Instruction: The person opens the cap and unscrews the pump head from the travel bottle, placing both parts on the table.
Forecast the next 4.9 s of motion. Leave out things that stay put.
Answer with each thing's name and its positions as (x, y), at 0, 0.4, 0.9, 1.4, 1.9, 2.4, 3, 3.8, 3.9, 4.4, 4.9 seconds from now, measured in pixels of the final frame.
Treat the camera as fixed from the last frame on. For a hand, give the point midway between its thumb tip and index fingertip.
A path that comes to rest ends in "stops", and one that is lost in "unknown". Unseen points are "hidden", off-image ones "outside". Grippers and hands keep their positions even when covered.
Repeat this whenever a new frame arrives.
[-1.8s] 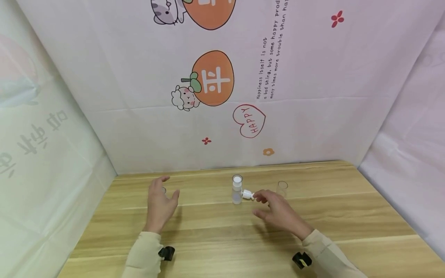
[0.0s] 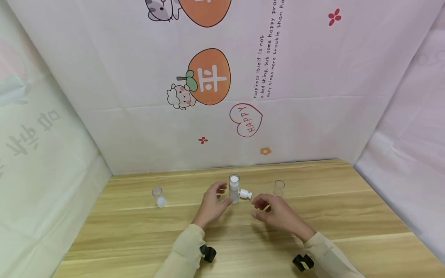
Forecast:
clear travel bottle body: (234, 196) (234, 196) (234, 196) (234, 196) (223, 196) (221, 199) (223, 202) stops
clear plastic cap: (234, 180) (234, 180) (234, 180) (234, 181) (232, 183) (238, 191) (241, 197) stops
white pump head: (234, 184) (234, 184) (234, 183) (234, 184) (230, 186) (234, 192) (238, 197) stops
left hand: (234, 191) (238, 190) (240, 191) (240, 191) (233, 192) (233, 198) (233, 201) stops
right hand: (256, 209) (258, 211) (257, 211) (257, 212) (253, 208) (248, 202) (243, 198) stops

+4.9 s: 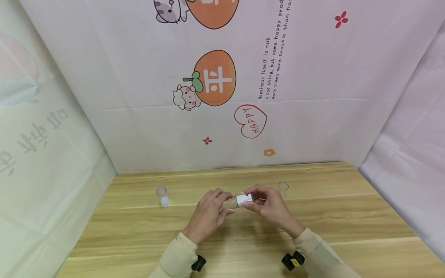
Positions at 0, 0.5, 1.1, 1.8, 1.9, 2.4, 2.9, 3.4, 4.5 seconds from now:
clear travel bottle body: (229, 203) (230, 204) (229, 206) (229, 206) (228, 206) (226, 206) (216, 205) (208, 203) (203, 203)
clear plastic cap: (246, 199) (247, 200) (246, 202) (246, 201) (245, 201) (246, 200) (248, 193) (251, 192) (234, 194)
white pump head: (244, 199) (245, 200) (244, 203) (243, 202) (243, 201) (240, 202) (231, 200) (221, 195) (214, 194)
left hand: (238, 204) (238, 206) (238, 209) (238, 210) (238, 208) (236, 208) (226, 206) (217, 203) (211, 204)
right hand: (247, 200) (248, 200) (247, 203) (247, 203) (247, 202) (247, 201) (248, 194) (244, 193) (234, 193)

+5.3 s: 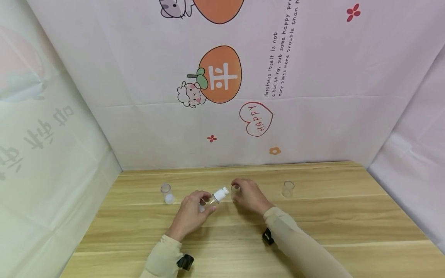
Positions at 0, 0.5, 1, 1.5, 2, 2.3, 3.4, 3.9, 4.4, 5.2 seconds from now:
clear travel bottle body: (208, 203) (212, 203) (221, 203) (227, 204) (229, 209) (228, 210) (229, 209) (228, 211) stops
white pump head: (221, 194) (225, 195) (236, 199) (241, 203) (246, 204) (246, 205) (247, 204) (246, 206) (248, 208) (250, 207)
left hand: (218, 203) (221, 203) (229, 204) (236, 206) (240, 210) (241, 211) (240, 210) (240, 212) stops
right hand: (237, 191) (239, 193) (239, 198) (243, 204) (245, 207) (246, 208) (247, 207) (246, 208) (249, 207) (249, 211)

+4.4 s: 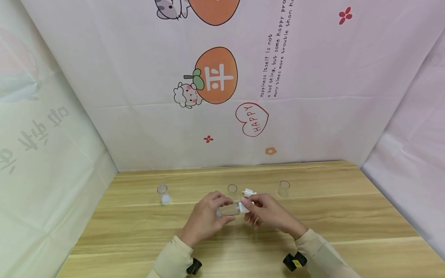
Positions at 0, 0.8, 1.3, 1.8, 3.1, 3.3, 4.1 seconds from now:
clear travel bottle body: (227, 210) (227, 212) (223, 212) (221, 212) (204, 206) (202, 205) (205, 209)
white pump head: (244, 207) (247, 206) (253, 206) (265, 204) (268, 209) stops
left hand: (239, 212) (239, 213) (234, 213) (232, 213) (213, 205) stops
right hand: (246, 207) (246, 210) (252, 209) (264, 205) stops

